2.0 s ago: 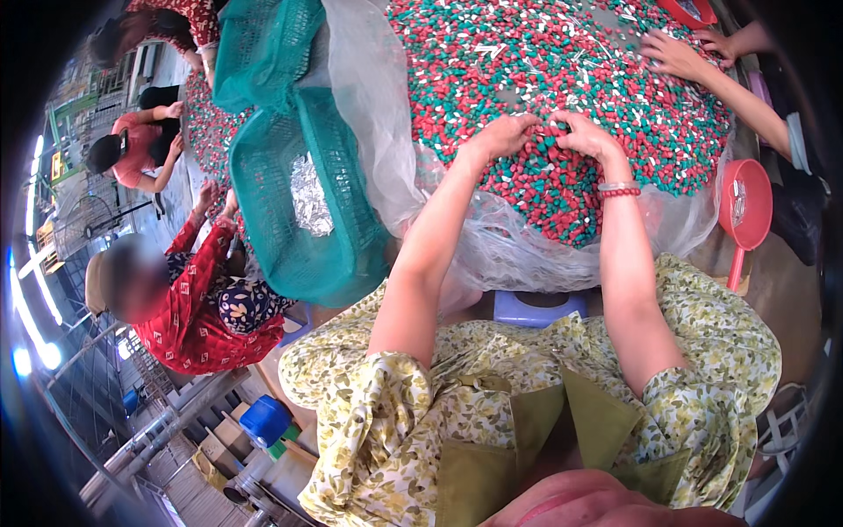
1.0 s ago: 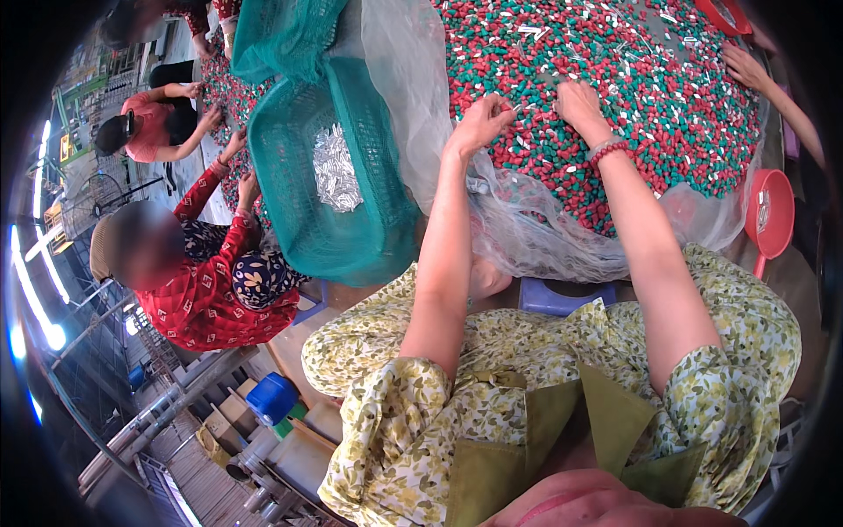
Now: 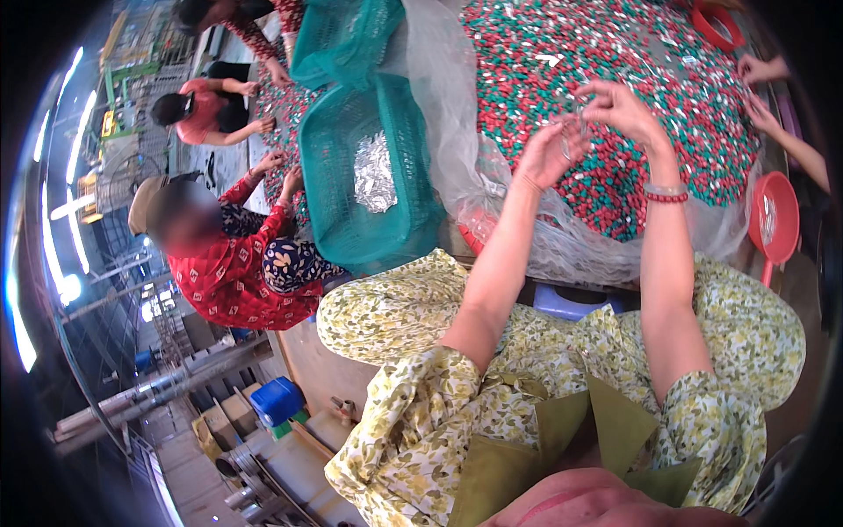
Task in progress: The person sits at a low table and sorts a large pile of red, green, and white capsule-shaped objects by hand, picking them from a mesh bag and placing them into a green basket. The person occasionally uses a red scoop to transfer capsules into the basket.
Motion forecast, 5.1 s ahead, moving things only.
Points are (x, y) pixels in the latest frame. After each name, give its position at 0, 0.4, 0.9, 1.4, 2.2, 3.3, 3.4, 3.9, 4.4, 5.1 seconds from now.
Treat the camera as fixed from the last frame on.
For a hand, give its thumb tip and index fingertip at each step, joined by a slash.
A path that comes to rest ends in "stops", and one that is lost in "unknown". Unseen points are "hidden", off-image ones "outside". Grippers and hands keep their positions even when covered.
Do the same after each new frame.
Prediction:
small bunch of silvery white strips: (574, 132) (387, 128) hidden hidden hidden hidden hidden hidden hidden hidden
small bunch of silvery white strips: hidden hidden hidden hidden hidden (497, 152) (516, 142) hidden hidden (504, 130)
left hand: (558, 121)/(573, 117) (372, 146)/(360, 121) (565, 120)/(537, 88) (568, 117)/(570, 80) (535, 126)/(549, 125) (479, 122)/(496, 135) (505, 112)/(520, 119) (559, 171)/(544, 165) (533, 119)/(543, 121) (498, 107)/(505, 127)
right hand: (585, 114)/(577, 99) (608, 83)/(604, 77) (631, 106)/(636, 68) (602, 112)/(589, 82) (599, 142)/(590, 128) (557, 144)/(560, 137) (576, 138)/(582, 132) (632, 91)/(621, 89) (604, 113)/(596, 110) (604, 118)/(607, 126)

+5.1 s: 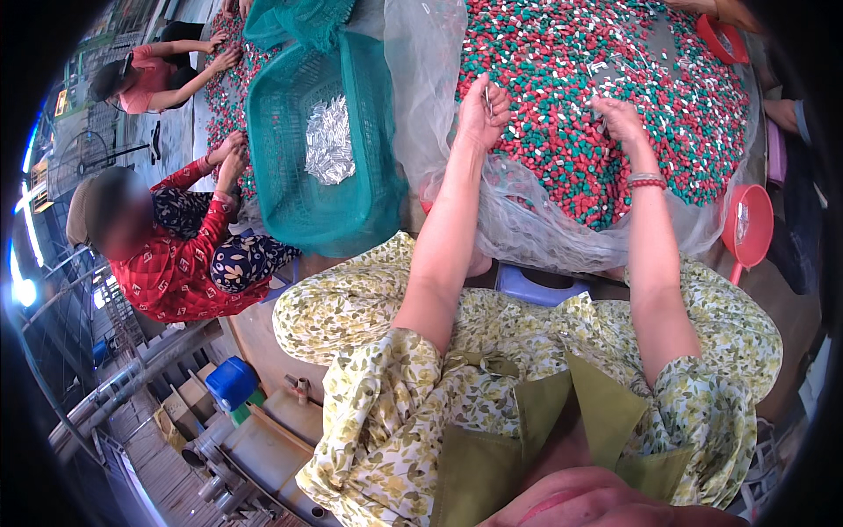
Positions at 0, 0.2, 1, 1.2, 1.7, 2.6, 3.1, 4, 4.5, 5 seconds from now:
small bunch of silvery white strips: (487, 101) (519, 100) (329, 104) hidden hidden hidden hidden hidden hidden hidden
left hand: (482, 76)/(489, 98) (499, 78)/(521, 74) (328, 114)/(324, 89) (334, 150)/(323, 122) (589, 112)/(586, 102) (402, 80)/(399, 73) (351, 87)/(325, 75) (587, 105)/(589, 62) (566, 152)/(561, 124) (519, 124)/(520, 111)
right hand: (592, 100)/(592, 108) (625, 93)/(639, 101) (630, 73)/(632, 70) (616, 104)/(623, 107) (600, 93)/(599, 87) (493, 110)/(500, 113) (588, 134)/(574, 113) (606, 67)/(604, 43) (581, 127)/(577, 115) (592, 86)/(593, 83)

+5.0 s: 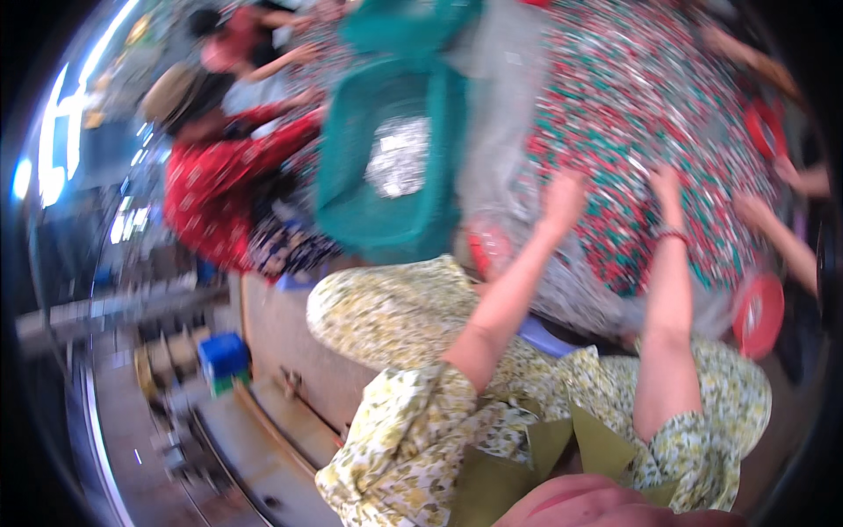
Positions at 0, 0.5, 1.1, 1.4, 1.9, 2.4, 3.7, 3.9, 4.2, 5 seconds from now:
left hand: (582, 188)/(586, 177) (588, 199)/(593, 192) (590, 200)/(596, 194) (603, 187)/(603, 171) (586, 200)/(584, 204) (400, 117)/(431, 101) (507, 111)/(505, 105) (400, 137)/(417, 117) (580, 146)/(606, 153) (531, 156)/(526, 120)
right hand: (649, 171)/(650, 168) (644, 171)/(646, 159) (632, 174)/(636, 174) (638, 153)/(641, 154) (585, 182)/(584, 182) (669, 148)/(666, 149) (645, 139)/(640, 132) (668, 145)/(663, 138) (652, 138)/(645, 129) (668, 145)/(680, 117)

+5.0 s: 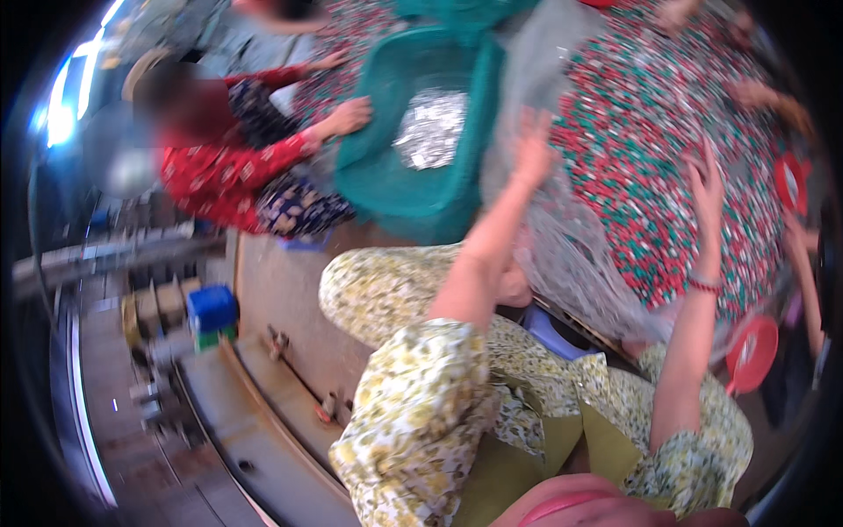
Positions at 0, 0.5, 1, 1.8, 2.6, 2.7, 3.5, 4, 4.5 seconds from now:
left hand: (549, 153)/(547, 115) (528, 183)/(536, 153) (606, 157)/(599, 139) (575, 64)/(565, 65) (633, 189)/(640, 180) (632, 190)/(641, 181) (627, 153)/(634, 126) (611, 179)/(611, 169) (605, 174)/(607, 172)
right hand: (692, 162)/(707, 136) (651, 138)/(657, 113) (663, 183)/(675, 169) (695, 160)/(702, 150) (653, 206)/(654, 183) (660, 206)/(659, 187) (633, 199)/(644, 179) (638, 216)/(643, 206) (657, 200)/(661, 187)

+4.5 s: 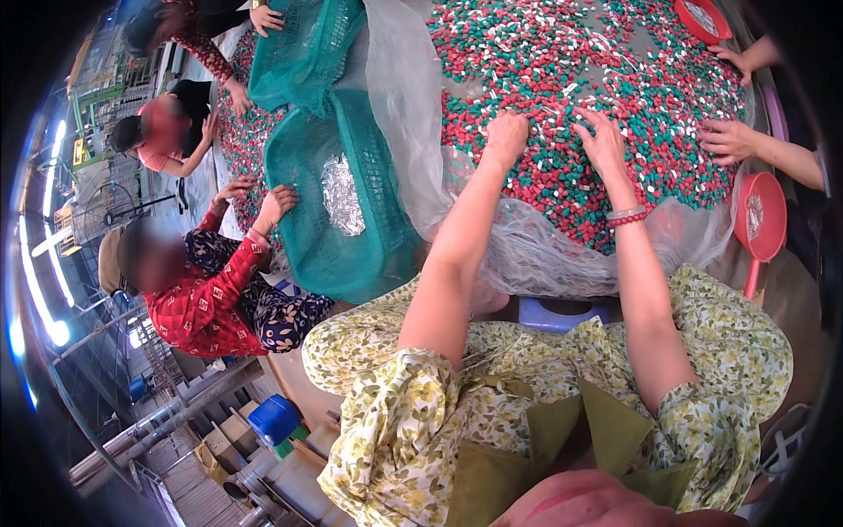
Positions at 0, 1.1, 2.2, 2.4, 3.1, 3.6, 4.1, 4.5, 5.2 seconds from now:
small bunch of silvery white strips: hidden (538, 119) hidden hidden (490, 94) (375, 133) hidden hidden hidden
left hand: (523, 135)/(524, 131) (536, 122)/(533, 107) (490, 87)/(485, 85) (497, 94)/(489, 89) (487, 90)/(490, 87) (352, 139)/(356, 127) (606, 158)/(608, 151) (515, 131)/(520, 120) (565, 178)/(568, 168)
right hand: (578, 131)/(576, 115) (560, 108)/(559, 104) (594, 79)/(588, 66) (585, 87)/(579, 78) (581, 84)/(584, 82) (562, 62)/(555, 55) (570, 72)/(566, 42) (607, 104)/(603, 87) (585, 159)/(566, 134)

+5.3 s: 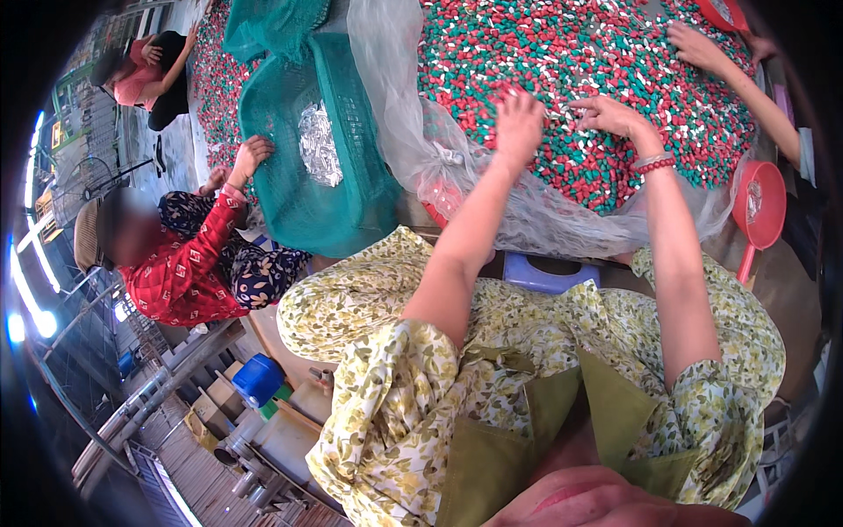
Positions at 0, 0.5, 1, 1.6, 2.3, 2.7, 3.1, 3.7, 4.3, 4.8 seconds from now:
left hand: (534, 117)/(536, 108) (588, 142)/(596, 127) (504, 90)/(509, 83) (560, 91)/(566, 64) (481, 14)/outside (549, 54)/(531, 37) (562, 88)/(559, 71) (523, 109)/(519, 103) (555, 131)/(556, 113) (503, 74)/(493, 61)
right hand: (589, 123)/(569, 99) (636, 80)/(628, 56) (650, 70)/(643, 48) (609, 64)/(599, 42) (613, 5)/outside (580, 49)/(574, 21) (576, 72)/(569, 47) (608, 90)/(604, 67) (596, 86)/(592, 68) (608, 91)/(602, 74)

